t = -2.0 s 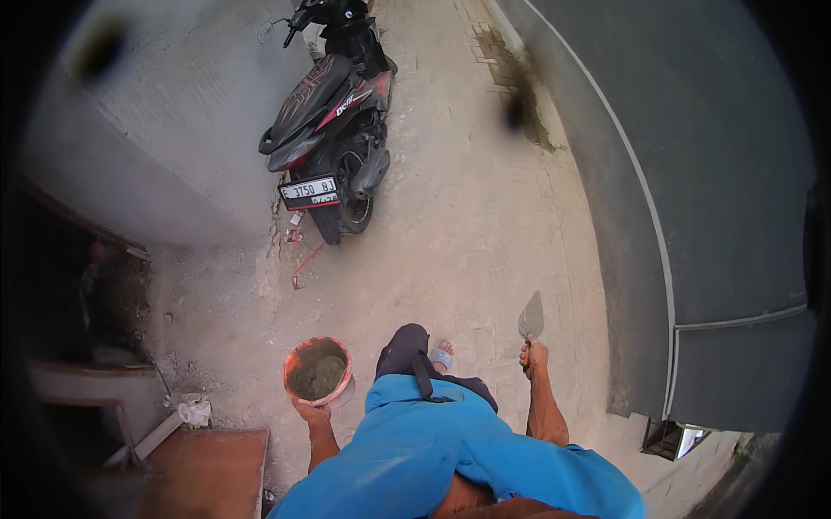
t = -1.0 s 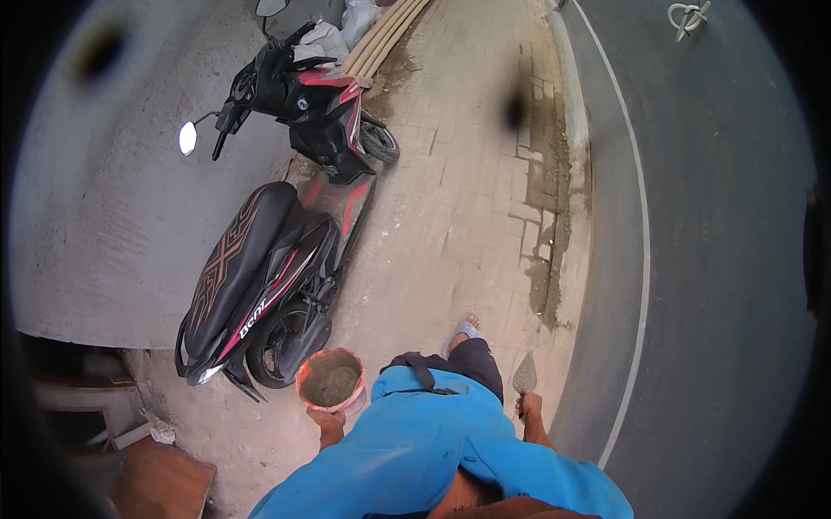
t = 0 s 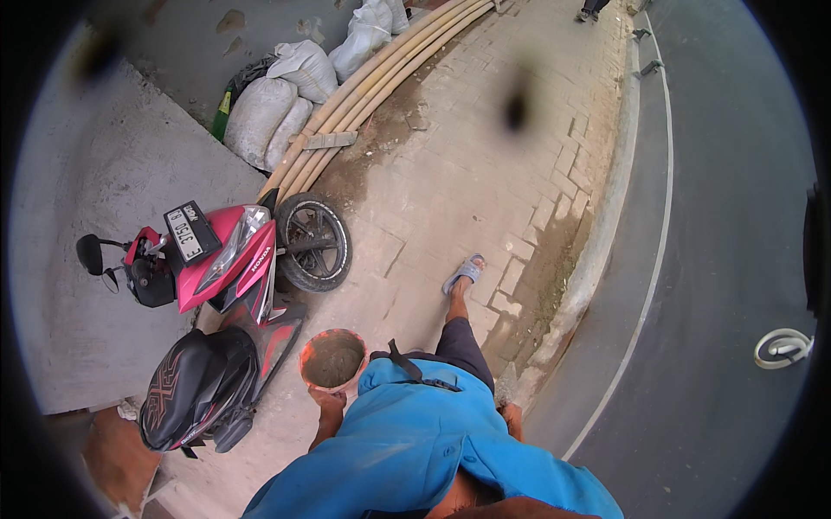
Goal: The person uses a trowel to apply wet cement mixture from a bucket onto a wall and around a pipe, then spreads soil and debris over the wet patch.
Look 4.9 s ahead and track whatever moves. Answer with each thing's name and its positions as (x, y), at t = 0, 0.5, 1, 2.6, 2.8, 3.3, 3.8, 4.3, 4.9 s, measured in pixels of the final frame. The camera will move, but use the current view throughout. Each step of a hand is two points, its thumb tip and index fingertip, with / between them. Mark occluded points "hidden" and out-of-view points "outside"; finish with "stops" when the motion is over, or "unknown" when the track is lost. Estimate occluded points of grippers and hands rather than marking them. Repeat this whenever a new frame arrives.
orange bucket of cement mix: (332, 361) (367, 215) (401, 95) (398, 87) stops
trowel with orange handle: (506, 387) (570, 170) (531, 98) hidden hidden hidden (351, 72) (379, 52) (420, 84)
left hand: (307, 384)/(317, 376) (336, 223)/(350, 224) (386, 92)/(393, 107) (339, 44)/(341, 48) (352, 44)/(352, 46) (347, 47)/(349, 50) (339, 49)/(346, 57) (343, 44)/(347, 54) (345, 44)/(349, 55)
right hand: (503, 398)/(499, 404) (572, 184)/(571, 191) (537, 101)/(539, 110) (366, 83)/(366, 85) (365, 85)/(367, 88) (350, 82)/(354, 86) (351, 71)/(358, 74) (388, 45)/(392, 51) (423, 85)/(425, 86)

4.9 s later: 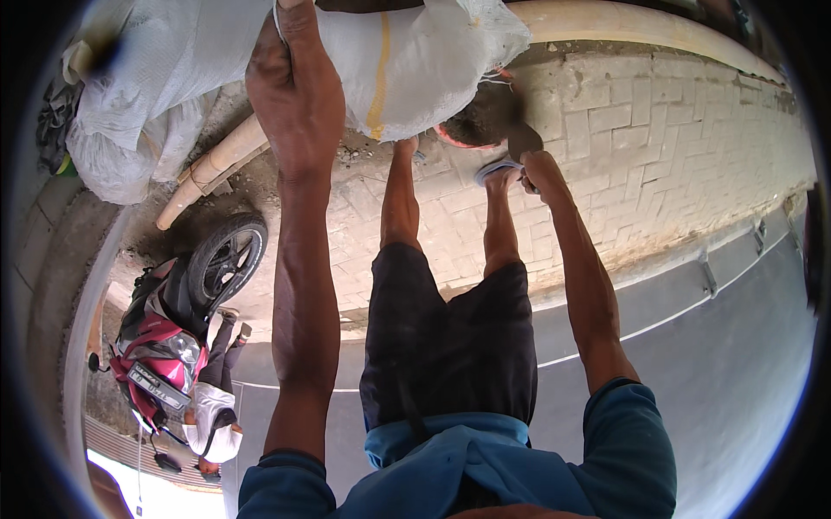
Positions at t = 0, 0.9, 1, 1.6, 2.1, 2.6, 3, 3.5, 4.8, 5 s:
orange bucket of cement mix: (475, 117) (475, 117) (475, 117) (475, 117) (475, 117) (475, 117) (468, 109) (498, 172) (411, 438) (397, 438)
trowel with orange handle: (523, 145) hidden hidden (379, 9) (518, 84) (509, 130) (484, 120) (497, 183) (440, 417) (401, 440)
open white sack with yellow stripe: (409, 67) (395, 56) (386, 59) (382, 61) (393, 16) stops
left hand: outside/(315, 57) outside outside (192, 8)/(255, 10) (271, 174)/(255, 130) (451, 159)/(444, 160) (461, 124)/(459, 120) (456, 198)/(449, 182) (446, 405)/(441, 398) (428, 410)/(417, 400)
right hand: (524, 158)/(524, 167) (381, 13)/(401, 5) (369, 19)/(388, 14) outside/(368, 3) (580, 125)/(548, 119) (526, 145)/(527, 149) (496, 117)/(500, 114) (504, 196)/(506, 205) (431, 419)/(441, 415) (395, 442)/(408, 441)

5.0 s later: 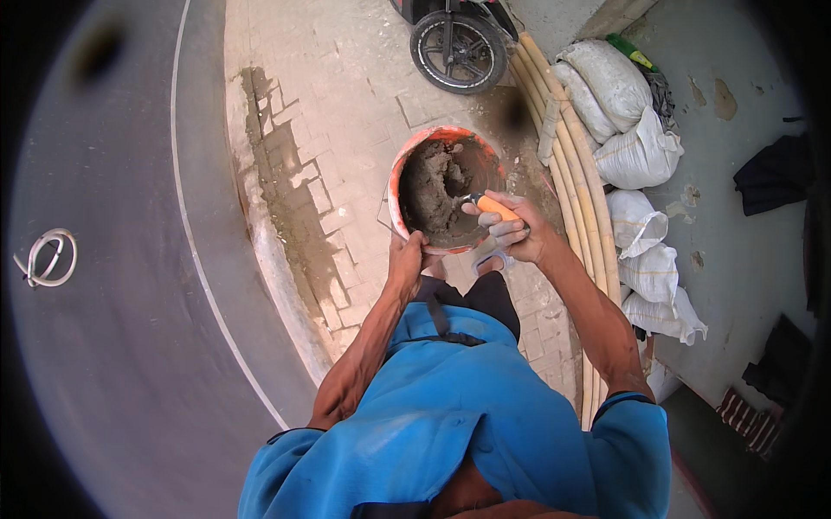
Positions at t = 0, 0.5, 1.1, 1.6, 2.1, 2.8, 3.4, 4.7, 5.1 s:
orange bucket of cement mix: (445, 189) (331, 106) (261, 48) (249, 29) outside outside outside outside outside
trowel with orange handle: (473, 199) (370, 111) (281, 32) (263, 28) outside outside outside outside outside
left hand: (422, 239)/(417, 222) (337, 162)/(340, 158) (270, 79)/(272, 81) (246, 53)/(249, 57) (239, 7)/(241, 11) outside outside outside outside
right hand: (492, 192)/(473, 210) (375, 123)/(383, 118) (298, 27)/(296, 26) (259, 25)/(265, 28) outside outside outside outside outside

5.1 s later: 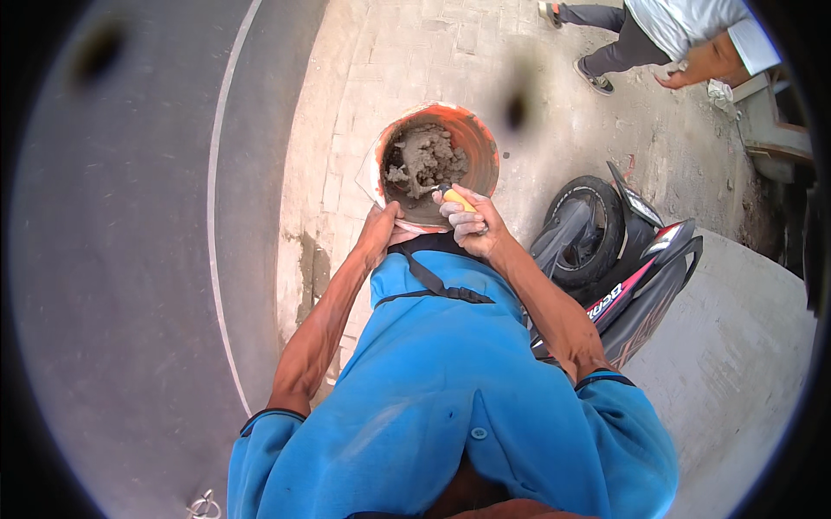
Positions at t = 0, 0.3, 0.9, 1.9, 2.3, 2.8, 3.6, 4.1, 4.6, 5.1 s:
orange bucket of cement mix: (435, 169) (440, 137) (462, 62) outside outside outside outside outside hidden hidden
trowel with orange handle: (440, 189) (479, 158) (497, 47) outside outside outside outside outside hidden outside
left hand: (399, 208)/(408, 209) (415, 172)/(422, 172) (426, 75)/(425, 75) outside outside outside outside outside unknown
right hand: (459, 187)/(442, 197) (494, 149)/(481, 170) (513, 53)/(523, 60) outside/(602, 6) outside outside outside outside unknown

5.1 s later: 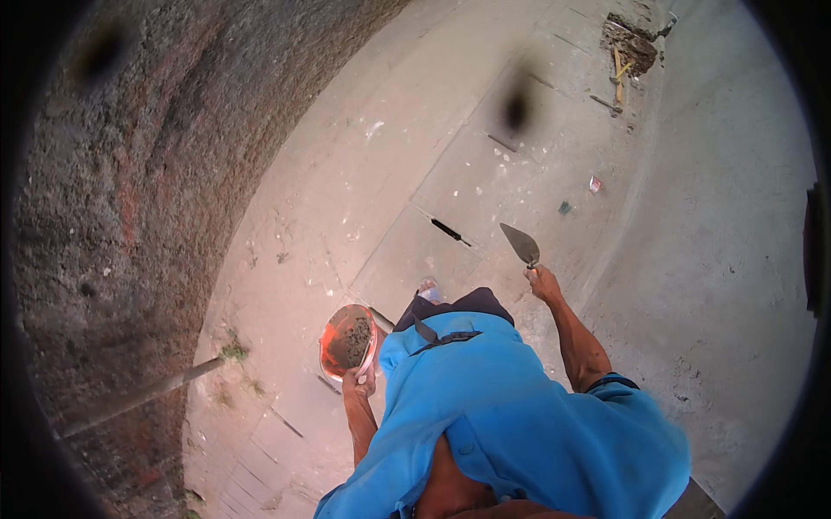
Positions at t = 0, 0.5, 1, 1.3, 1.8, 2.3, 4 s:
orange bucket of cement mix: (348, 343) (356, 215) (427, 65) (457, 14) outside outside outside
trowel with orange handle: (522, 247) (571, 256) (558, 42) (590, 73) (611, 44) (624, 8) (608, 1)
left hand: (358, 370)/(361, 365) (370, 196)/(377, 197) (433, 56)/(439, 59) (456, 11)/(461, 16) outside outside outside
right hand: (523, 273)/(528, 274) (569, 261)/(563, 268) (560, 51)/(565, 58) (584, 77)/(589, 85) (609, 45)/(610, 48) (619, 6)/(621, 11) (608, 3)/(610, 5)

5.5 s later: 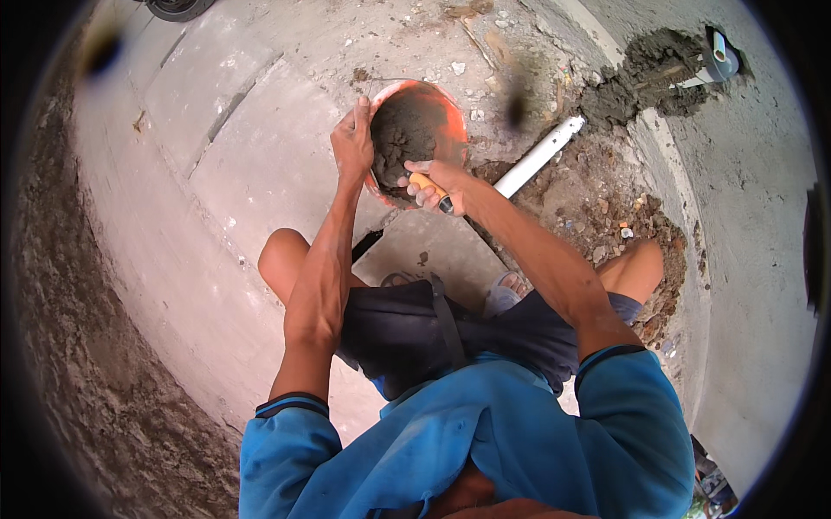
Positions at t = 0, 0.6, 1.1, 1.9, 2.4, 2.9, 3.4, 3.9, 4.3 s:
trowel with orange handle: (413, 179) (449, 132) (431, 147) (420, 187) (421, 156) (444, 142) (436, 141) (413, 164) (434, 169)
right hand: (410, 164)/(408, 182) (449, 146)/(467, 148) (440, 150)/(454, 149) (416, 170)/(423, 190) (438, 147)/(450, 172) (455, 138)/(483, 153) (462, 142)/(476, 141) (419, 178)/(441, 181) (447, 191)/(462, 187)

